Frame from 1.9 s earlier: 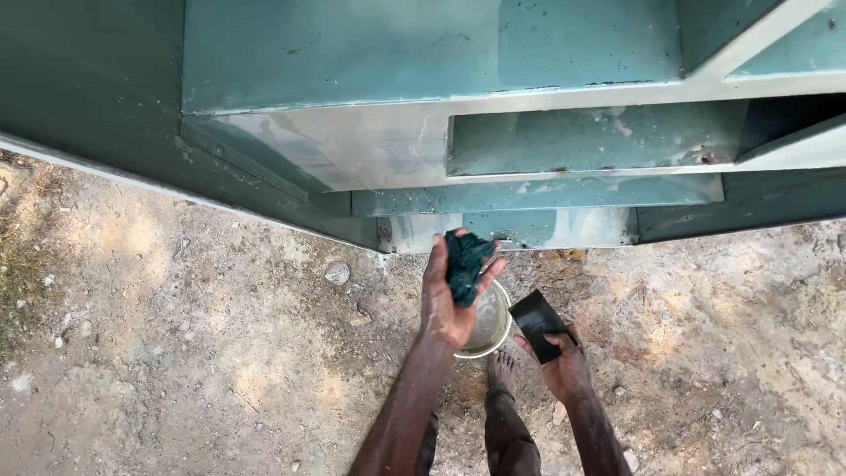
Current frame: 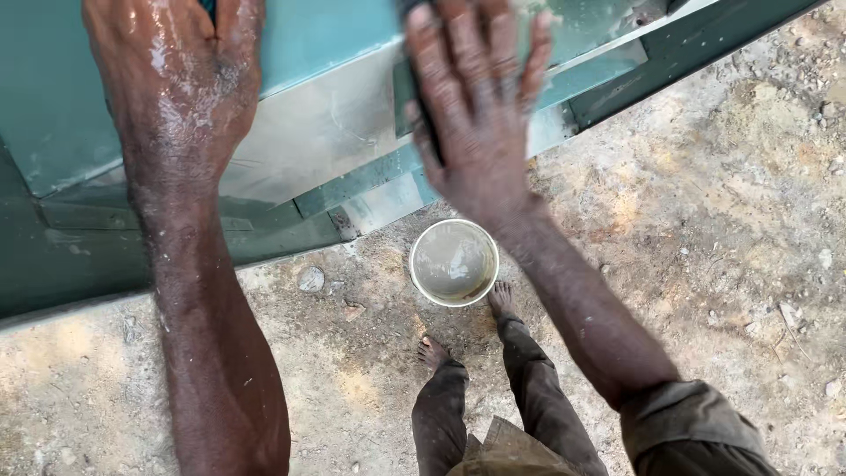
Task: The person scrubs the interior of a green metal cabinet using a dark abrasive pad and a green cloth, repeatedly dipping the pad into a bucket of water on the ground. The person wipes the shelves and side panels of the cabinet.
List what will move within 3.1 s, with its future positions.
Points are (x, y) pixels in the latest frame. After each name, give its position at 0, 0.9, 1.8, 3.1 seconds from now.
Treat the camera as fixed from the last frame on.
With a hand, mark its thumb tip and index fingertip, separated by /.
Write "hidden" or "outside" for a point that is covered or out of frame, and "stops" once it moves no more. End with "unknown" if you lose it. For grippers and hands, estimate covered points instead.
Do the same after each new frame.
dark green wadded cloth: (208, 8) hidden hidden outside
black abrasive pad (sandpaper): (415, 19) (571, 51) (583, 224) (620, 9)
right hand: (422, 95)/(444, 9) (547, 62)/outside (595, 218)/(583, 199) outside

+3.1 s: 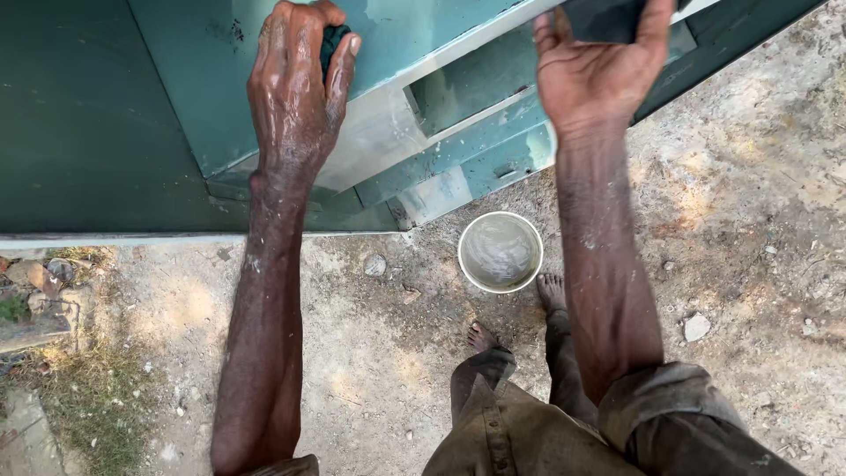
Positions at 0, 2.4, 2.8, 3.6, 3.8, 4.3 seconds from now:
dark green wadded cloth: (333, 46) hidden (364, 21) (326, 43) (330, 39) (331, 37)
black abrasive pad (sandpaper): (604, 19) (560, 80) (439, 58) (385, 95) (601, 2) (402, 60)
right hand: (610, 4)/outside (577, 79)/(561, 54) (405, 82)/(476, 47) (403, 133)/(420, 81) (519, 61)/(578, 3) (424, 115)/(427, 77)

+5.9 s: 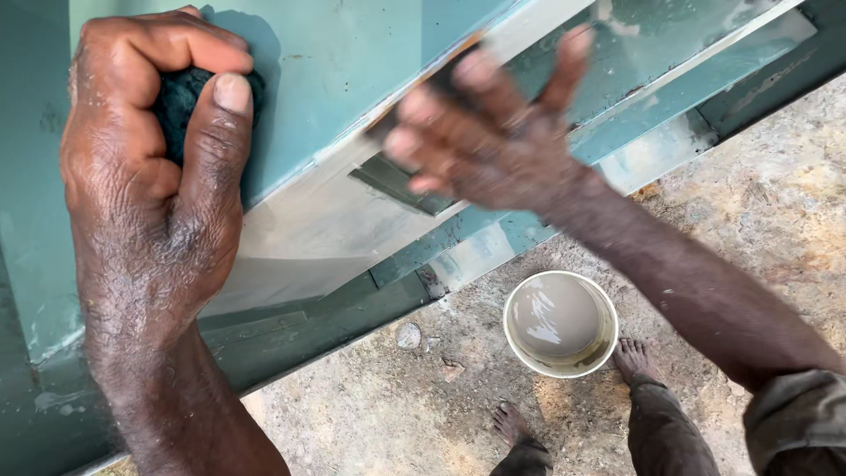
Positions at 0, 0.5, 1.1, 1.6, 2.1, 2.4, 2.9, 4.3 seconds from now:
dark green wadded cloth: (192, 108) (139, 151) hidden hidden (385, 408) (274, 132) (208, 120) hidden
black abrasive pad (sandpaper): (434, 99) (603, 138) (792, 182) (730, 250) (538, 47) (555, 18) (356, 129) (411, 89)
left hand: (225, 133)/(225, 104) (213, 174)/(171, 125) outside (647, 118)/(672, 84) (453, 248)/(420, 199) (313, 92)/(261, 55) (241, 148)/(233, 103) (259, 114)/(277, 58)
right hand: (449, 176)/(443, 113) (591, 72)/outside (782, 199)/(806, 147) (738, 247)/(733, 213) (501, 178)/(535, 82) (476, 104)/(507, 7) (414, 184)/(400, 126) (425, 190)/(411, 123)

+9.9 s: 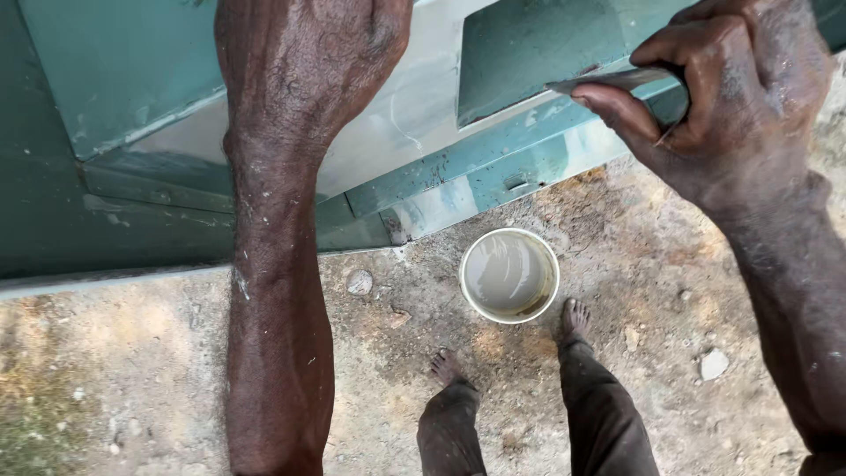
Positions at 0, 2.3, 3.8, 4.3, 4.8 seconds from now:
black abrasive pad (sandpaper): (621, 83) (556, 140) (405, 93) (463, 124) (417, 111)
left hand: (398, 19)/(376, 37) outside/(229, 13) outside outside outside
right hand: (604, 104)/(657, 59) (581, 147)/(564, 109) (375, 146)/(422, 21) (451, 161)/(456, 79) (410, 161)/(412, 129)

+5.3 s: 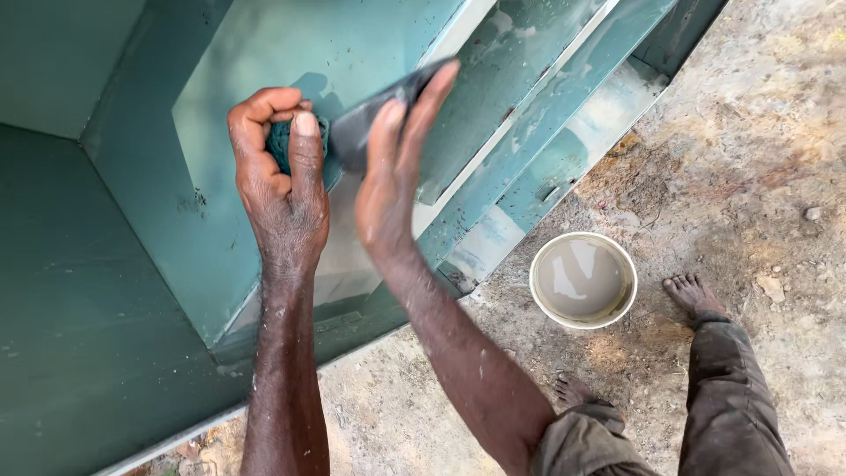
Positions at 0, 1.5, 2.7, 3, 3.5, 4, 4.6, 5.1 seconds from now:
dark green wadded cloth: (283, 143) (311, 167) (308, 228) (372, 133) outside (587, 294) (543, 273) (473, 240)
black abrasive pad (sandpaper): (377, 116) outside outside outside (771, 116) (617, 263) (610, 286) (624, 274)
left hand: (303, 120)/(293, 109) (339, 143)/(327, 138) (323, 226)/(290, 226) (398, 104)/(386, 105) outside (567, 266)/(568, 268) (586, 272)/(583, 271) (485, 226)/(462, 220)
right hand: (402, 99)/(461, 55) outside outside outside (805, 80)/(747, 94) (617, 263)/(609, 257) (588, 281)/(584, 276) (623, 268)/(612, 261)

